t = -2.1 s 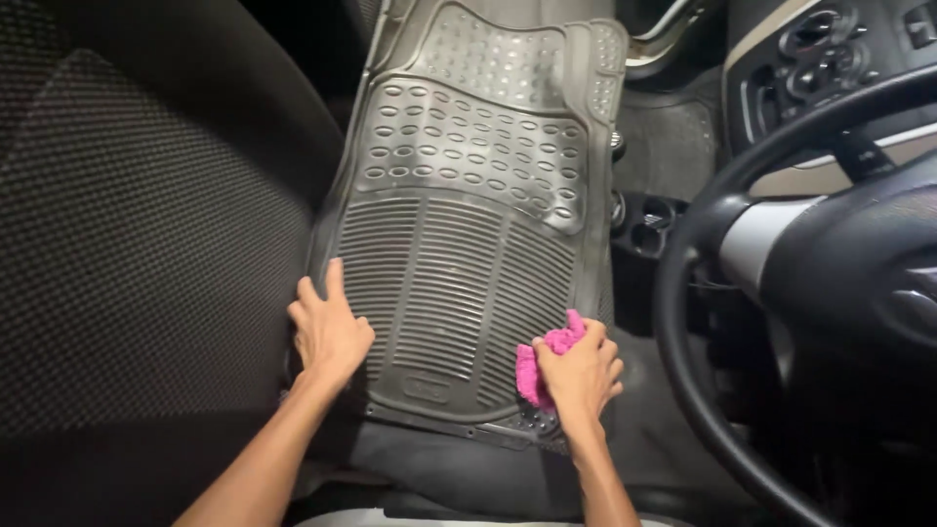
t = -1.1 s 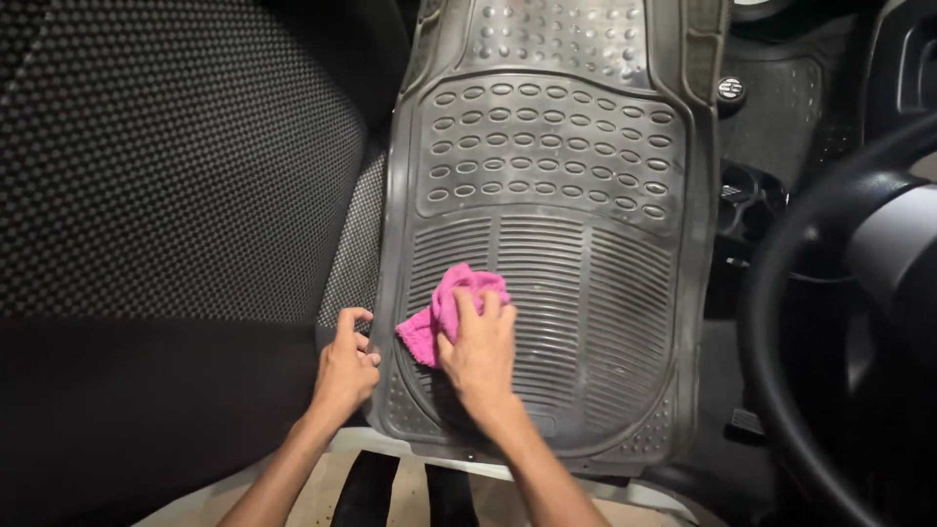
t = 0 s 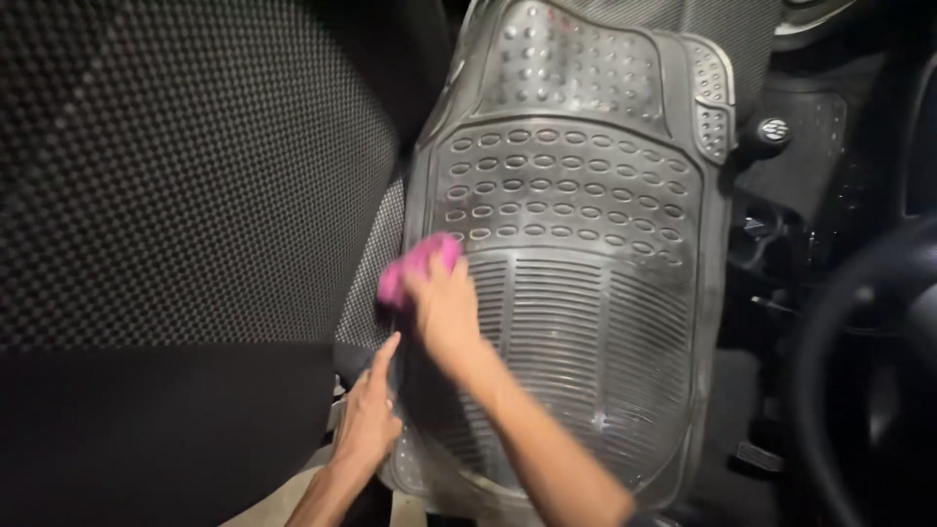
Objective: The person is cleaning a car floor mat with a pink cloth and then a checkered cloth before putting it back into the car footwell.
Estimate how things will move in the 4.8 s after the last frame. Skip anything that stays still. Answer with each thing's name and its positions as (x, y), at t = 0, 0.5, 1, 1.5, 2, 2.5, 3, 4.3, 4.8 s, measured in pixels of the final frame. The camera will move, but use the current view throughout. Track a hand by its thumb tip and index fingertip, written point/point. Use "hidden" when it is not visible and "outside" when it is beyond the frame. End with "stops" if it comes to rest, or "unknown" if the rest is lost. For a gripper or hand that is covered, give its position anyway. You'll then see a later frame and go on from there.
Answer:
pink cloth: (417, 269) (566, 461) (551, 313) (485, 247) (515, 126) (614, 143) (660, 177) (719, 345) (712, 307)
left hand: (382, 413)/(389, 344) (406, 388)/(433, 353) (488, 361)/(469, 263) (446, 275)/(437, 252) (432, 289)/(449, 194) (441, 272)/(460, 181) (444, 275)/(462, 181) (619, 400)/(610, 286) (619, 411)/(616, 296)
right hand: (418, 302)/(408, 284) (589, 483)/(560, 449) (561, 345)/(545, 309) (487, 273)/(477, 260) (502, 160)/(505, 139) (565, 168)/(564, 149) (630, 172)/(624, 181) (691, 353)/(709, 345) (736, 284)/(738, 269)

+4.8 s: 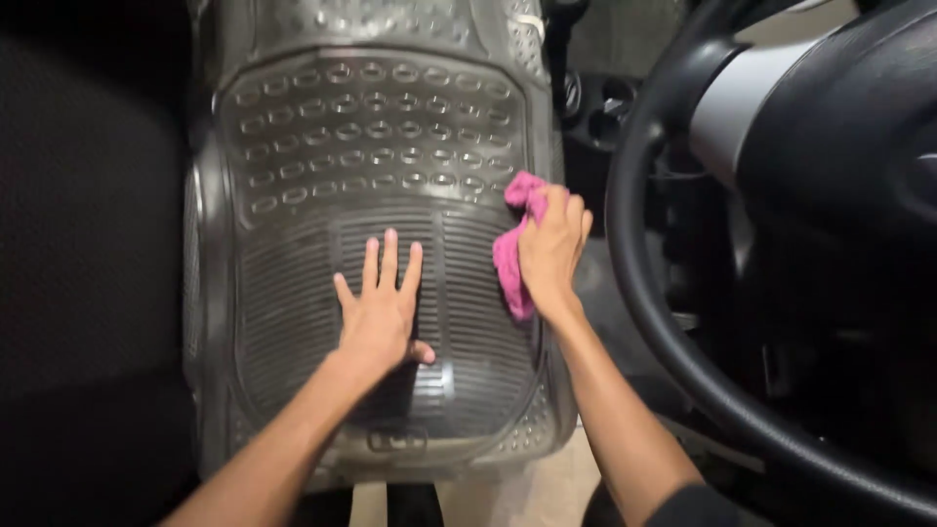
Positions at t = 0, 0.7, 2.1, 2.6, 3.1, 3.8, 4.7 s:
translucent grey car floor mat: (384, 190) (384, 190) (371, 203) (358, 204) (368, 209) (382, 196) (382, 196)
pink cloth: (520, 242) (542, 243) (221, 403) (426, 398) (368, 497) (536, 402) (470, 228)
left hand: (431, 366)/(414, 246) (430, 363)/(409, 253) (151, 371)/(211, 352) (136, 369)/(207, 352) (238, 375)/(242, 340) (324, 386)/(289, 329) (341, 329)/(299, 265)
right hand: (539, 213)/(539, 197) (552, 269)/(548, 237) (204, 479)/(193, 399) (434, 448)/(401, 401) (368, 515)/(367, 499) (542, 447)/(528, 390) (479, 265)/(475, 210)

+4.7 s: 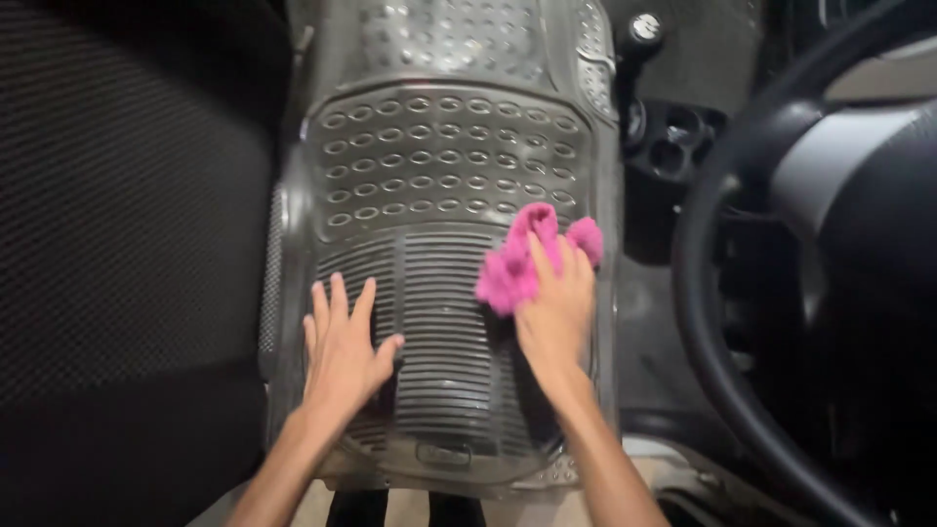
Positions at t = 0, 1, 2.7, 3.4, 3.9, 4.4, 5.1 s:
translucent grey car floor mat: (447, 212) (438, 203) (450, 359) (449, 328) stops
pink cloth: (530, 258) (321, 324) hidden (338, 167) (405, 149) (397, 170) (349, 181)
left hand: (399, 341)/(366, 279) (257, 200)/(265, 198) (326, 344)/(310, 282) (352, 318)/(302, 228) (350, 306)/(306, 214) (350, 316)/(305, 226) (352, 320)/(307, 233)
right hand: (535, 294)/(537, 241) (329, 358)/(326, 352) unknown

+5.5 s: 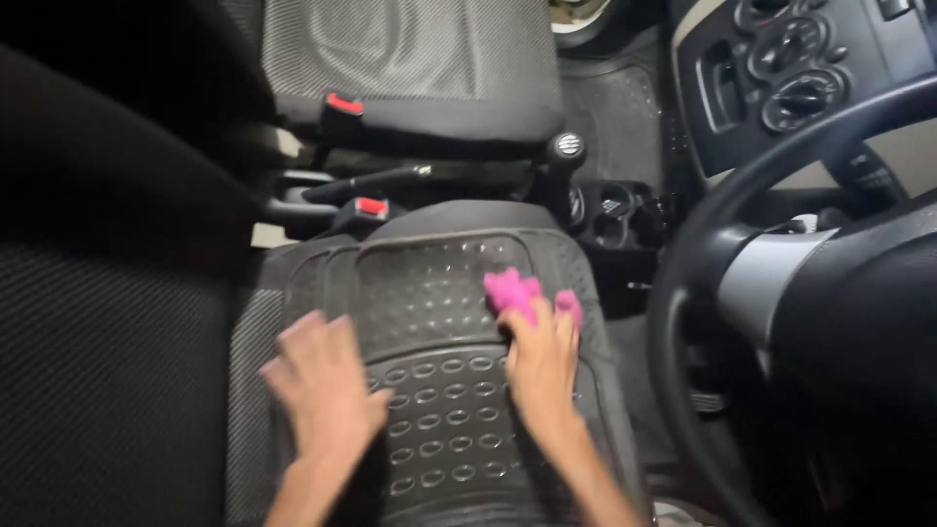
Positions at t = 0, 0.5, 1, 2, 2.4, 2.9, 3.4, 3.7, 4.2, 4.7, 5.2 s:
pink cloth: (527, 299) (535, 294) (517, 276) (435, 272) (342, 263) (346, 375) (335, 416) (319, 357) (452, 428) (466, 439) (507, 369)
left hand: (397, 408)/(347, 326) (423, 404)/(388, 321) (424, 408)/(392, 323) (404, 412)/(370, 328) (343, 421)/(277, 357) (340, 436)/(280, 371) (292, 496)/(232, 440) (313, 497)/(238, 431) (329, 495)/(263, 422) (322, 485)/(289, 421) (279, 470)/(230, 440)
right hand: (509, 336)/(495, 320) (538, 310)/(546, 281) (513, 292)/(502, 270) (402, 297)/(380, 272) (322, 280)/(297, 263) (354, 385)/(321, 368) (332, 434)/(301, 419) (317, 375)/(291, 340) (432, 447)/(410, 413) (438, 468)/(419, 436) (483, 401)/(470, 372)

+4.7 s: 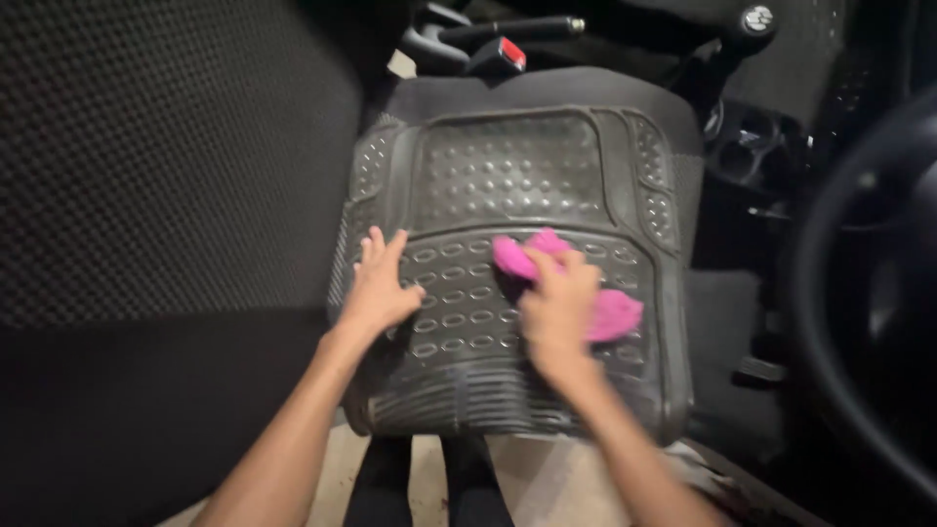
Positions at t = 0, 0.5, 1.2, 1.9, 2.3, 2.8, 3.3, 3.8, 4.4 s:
translucent grey car floor mat: (515, 334) (508, 332) (515, 339) (537, 224) (525, 225) stops
pink cloth: (564, 281) (623, 228) (680, 293) (723, 187) (685, 194) (668, 210) (497, 282) (510, 294) (431, 284)
left hand: (410, 295)/(393, 233) (383, 264)/(347, 225) (396, 243)/(386, 245) (542, 169)/(551, 94) (554, 303)/(550, 198) (553, 296)/(549, 192) (435, 325)/(396, 254) (423, 331)/(388, 259) (358, 281)/(355, 263)
right hand: (528, 299)/(519, 266) (587, 255)/(584, 221) (679, 302)/(708, 288) (715, 213)/(748, 181) (695, 198)/(710, 166) (665, 224)/(693, 180) (482, 295)/(465, 251) (493, 309)/(476, 266) (401, 296)/(381, 271)

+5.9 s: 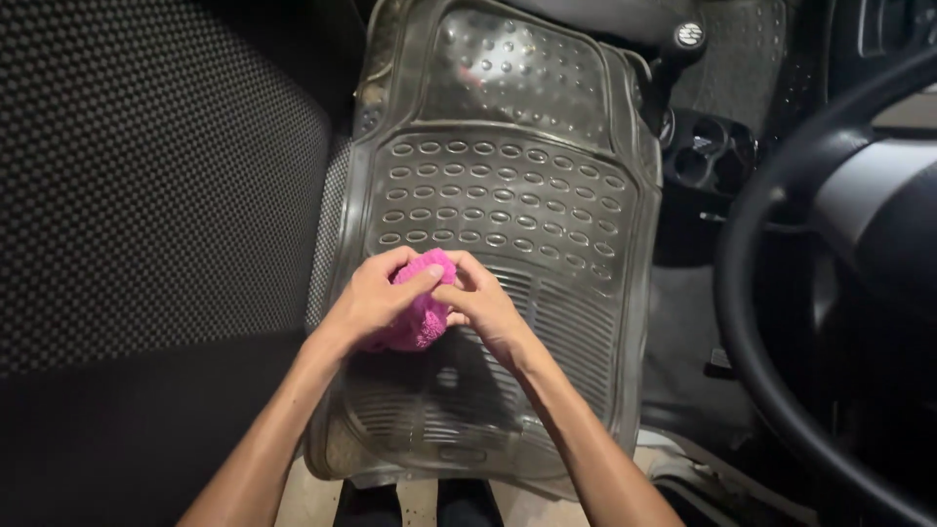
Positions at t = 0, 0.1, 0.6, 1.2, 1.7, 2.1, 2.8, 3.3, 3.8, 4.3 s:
pink cloth: (419, 300) (426, 314) (434, 459) outside hidden hidden hidden hidden hidden hidden
left hand: (435, 273)/(430, 273) (438, 288)/(429, 282) (428, 474)/(414, 462) outside unknown
right hand: (434, 287)/(428, 259) (437, 301)/(434, 284) (427, 469)/(447, 445) unknown

